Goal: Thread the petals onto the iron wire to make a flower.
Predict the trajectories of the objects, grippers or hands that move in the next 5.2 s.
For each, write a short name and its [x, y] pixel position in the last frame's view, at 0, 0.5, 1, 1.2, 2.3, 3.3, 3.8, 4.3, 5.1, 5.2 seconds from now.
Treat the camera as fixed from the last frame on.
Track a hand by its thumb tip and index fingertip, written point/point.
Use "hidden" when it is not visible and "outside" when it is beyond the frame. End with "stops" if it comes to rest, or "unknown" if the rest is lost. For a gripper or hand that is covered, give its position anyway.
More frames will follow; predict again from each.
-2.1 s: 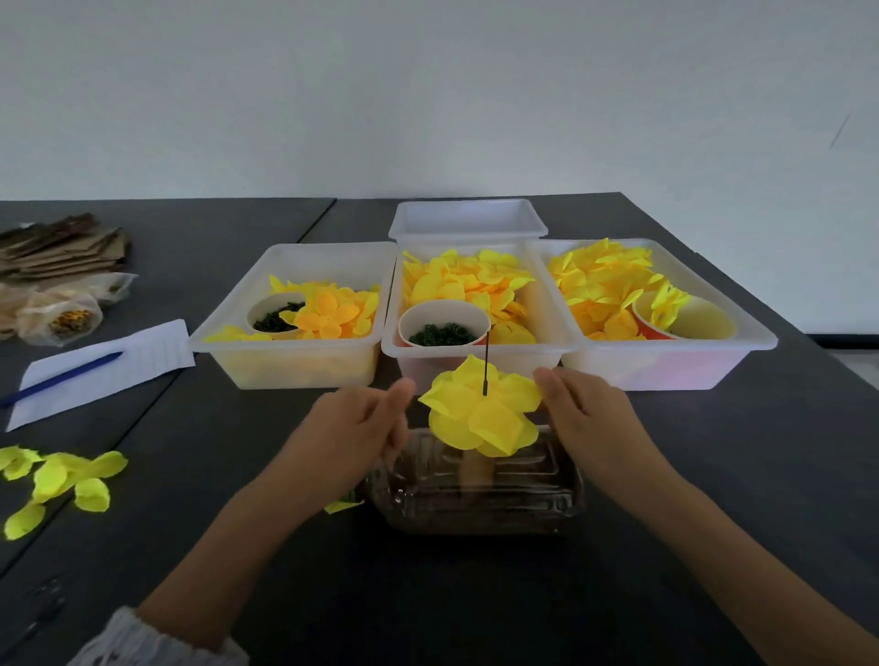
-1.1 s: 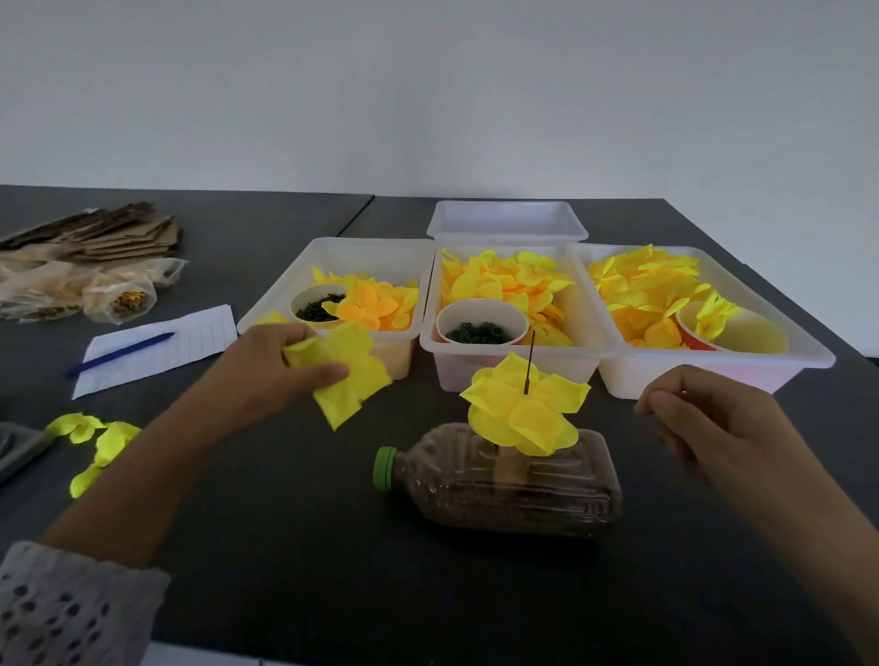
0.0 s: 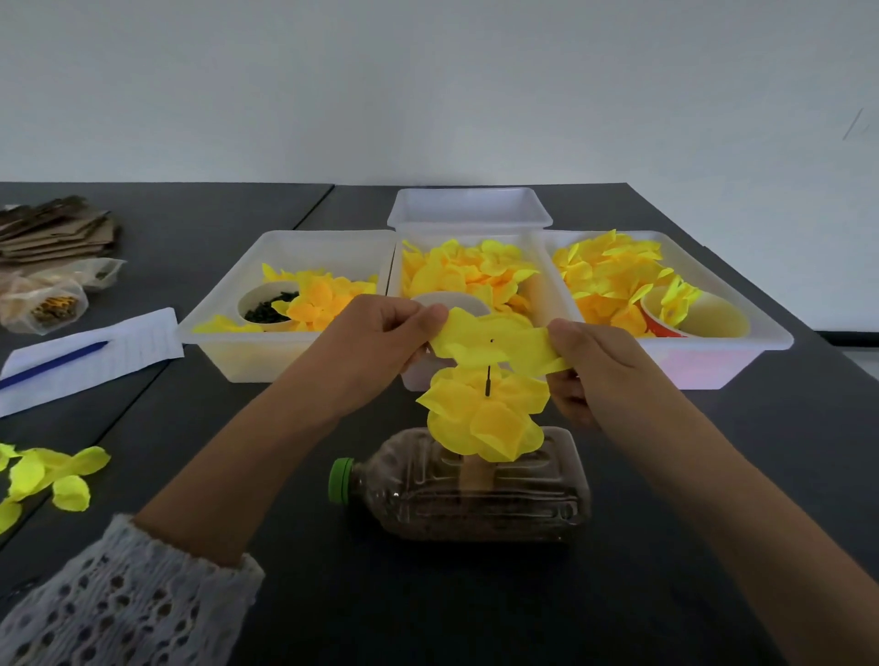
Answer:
yellow petal layer: [494, 341] [492, 341] [489, 351] [491, 365] [490, 394] [490, 394] [490, 394] hidden hidden hidden
yellow petal layer: hidden hidden hidden hidden hidden [634, 262] [533, 194] [497, 306] [492, 346] [492, 344]
left hand: [439, 302]/[429, 349] [439, 297]/[418, 348] [446, 301]/[420, 349] [449, 317]/[420, 364] [462, 319]/[470, 324] [482, 351]/[501, 305] [429, 271]/[474, 304] [444, 287]/[465, 332] [449, 294]/[437, 341] [455, 293]/[443, 343]
right hand: [547, 317]/[561, 369] [541, 323]/[563, 374] [541, 323]/[558, 376] [541, 336]/[561, 390] [627, 308]/[628, 340] [656, 243]/[649, 234] [597, 186]/[567, 190] [569, 273]/[508, 277] [550, 321]/[522, 390] [547, 324]/[540, 396]

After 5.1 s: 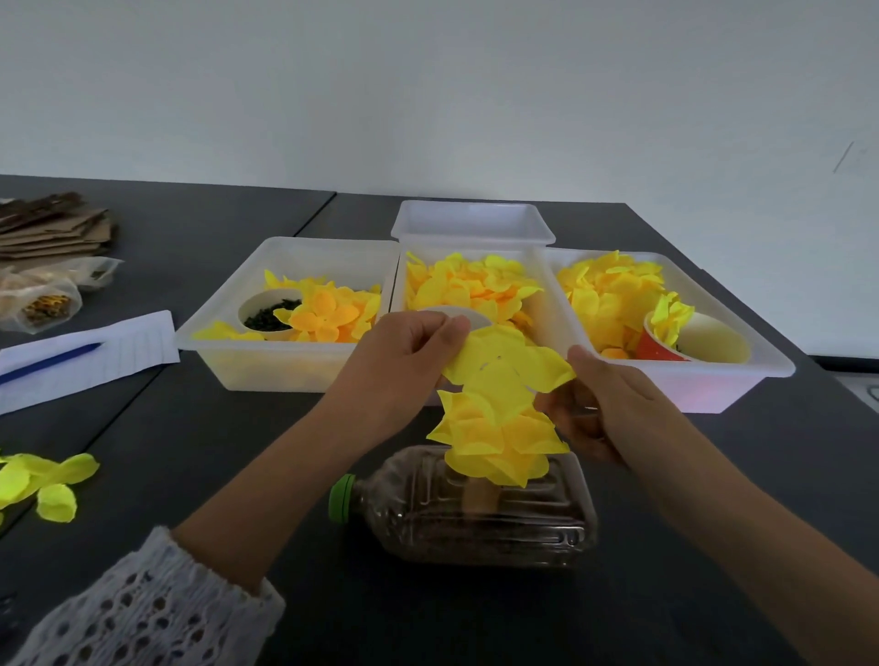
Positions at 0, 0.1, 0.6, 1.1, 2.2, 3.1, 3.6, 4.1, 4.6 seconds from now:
yellow petal layer: [504, 365] [504, 364] [506, 360] [508, 357] [497, 416] hidden hidden hidden hidden
left hand: [462, 311]/[447, 358] [468, 310]/[453, 360] [450, 319]/[439, 386] [457, 317]/[438, 378] [465, 398]/[437, 444] [528, 467]/[539, 396] [522, 474]/[540, 397] [522, 476]/[537, 398] [527, 482]/[540, 399]
right hand: [563, 343]/[535, 412] [560, 346]/[554, 419] [558, 353]/[570, 418] [566, 343]/[595, 406] [533, 419]/[548, 467] [671, 341]/[685, 355] [700, 344]/[711, 358] [690, 351]/[702, 344] [695, 355]/[688, 360]

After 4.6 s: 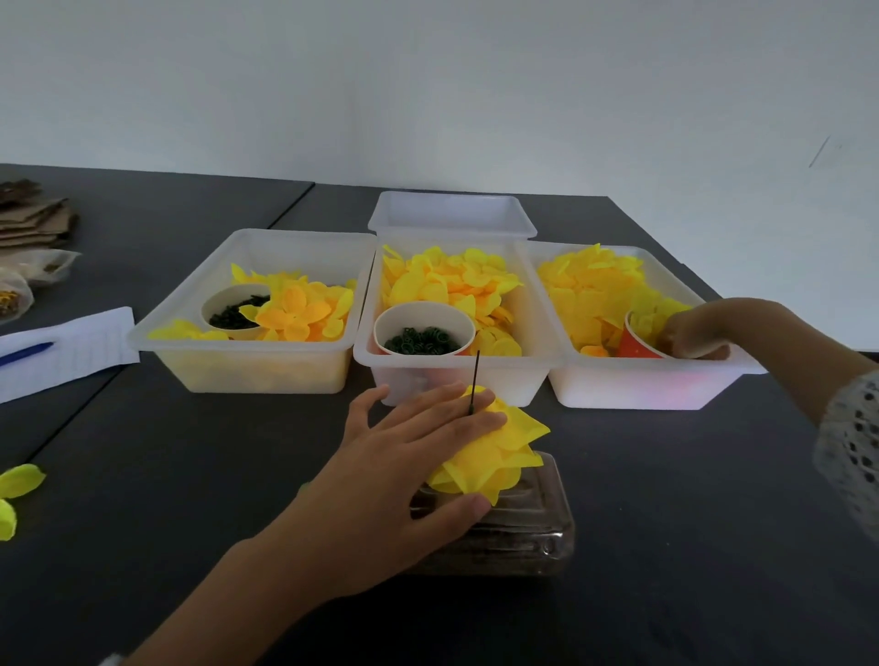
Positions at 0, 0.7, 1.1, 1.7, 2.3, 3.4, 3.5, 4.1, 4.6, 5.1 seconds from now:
yellow fabric flower: [490, 450] [490, 450] [490, 450] [490, 450] [490, 450] [490, 450] [490, 450] [490, 450] [459, 454] [472, 327]
green star-shaped calyx: hidden [683, 347] [696, 338] [491, 345] [479, 358] [469, 410] [470, 411] [473, 422] [465, 430] [494, 296]
left hand: [498, 491]/[513, 402] [497, 489]/[514, 403] [498, 487]/[515, 401] [497, 489]/[511, 403] [493, 490]/[508, 404] [485, 488]/[509, 407] [485, 489]/[508, 411] [478, 502]/[518, 442] [368, 363]/[418, 365] [325, 316]/[379, 292]
right hand: [674, 351]/[667, 356] [676, 343]/[673, 343] [679, 333]/[670, 333] [471, 323]/[458, 304] [457, 341]/[446, 324] [452, 394]/[460, 393] [450, 397]/[460, 398] [452, 406]/[464, 410] [449, 419]/[460, 426] [481, 278]/[491, 295]

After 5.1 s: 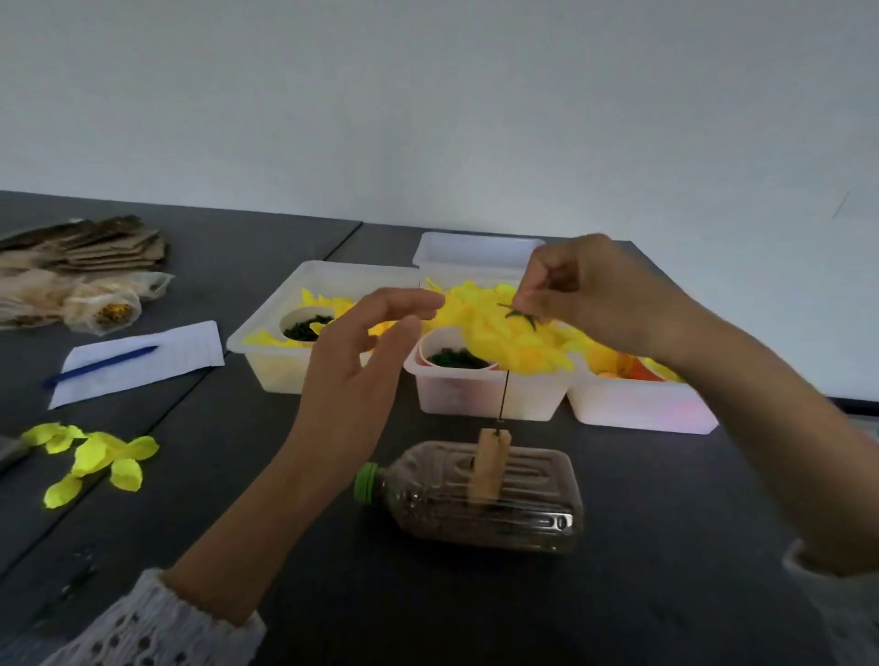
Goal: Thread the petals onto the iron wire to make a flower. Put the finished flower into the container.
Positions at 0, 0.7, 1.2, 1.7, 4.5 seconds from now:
yellow fabric flower: [508, 334] [495, 420] [503, 464] [493, 510] [456, 254]
green star-shaped calyx: [523, 316] hidden hidden hidden [464, 247]
left hand: [412, 321]/[447, 307] [517, 427]/[504, 393] [516, 497]/[494, 442] [518, 555]/[501, 503] unknown
right hand: [514, 302]/[521, 315] [546, 397]/[510, 391] [496, 515]/[506, 447] [559, 556]/[537, 569] unknown

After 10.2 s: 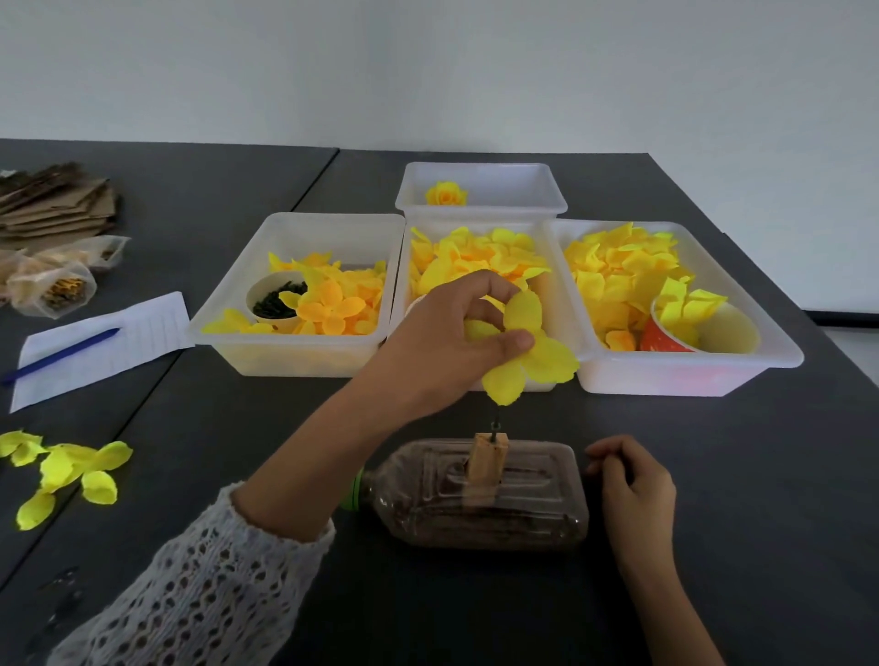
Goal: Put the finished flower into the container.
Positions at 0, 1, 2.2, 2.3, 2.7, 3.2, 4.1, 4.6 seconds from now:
small yellow petal layer: [522, 349] [501, 442] [504, 457] [504, 456] [517, 466] [505, 440] stops
left hand: [532, 334]/[524, 306] [520, 404]/[533, 438] [512, 413]/[526, 452] [514, 421]/[533, 449] [534, 408]/[553, 428] [556, 448]/[527, 441] [552, 440]/[522, 442] [546, 441]/[523, 445]
right hand: [610, 459]/[587, 457] [609, 459]/[587, 456] [610, 461]/[585, 457] [606, 460]/[584, 458] [599, 348]/[572, 342] [450, 325]/[440, 307] [465, 292]/[461, 282] [490, 349]/[495, 331]

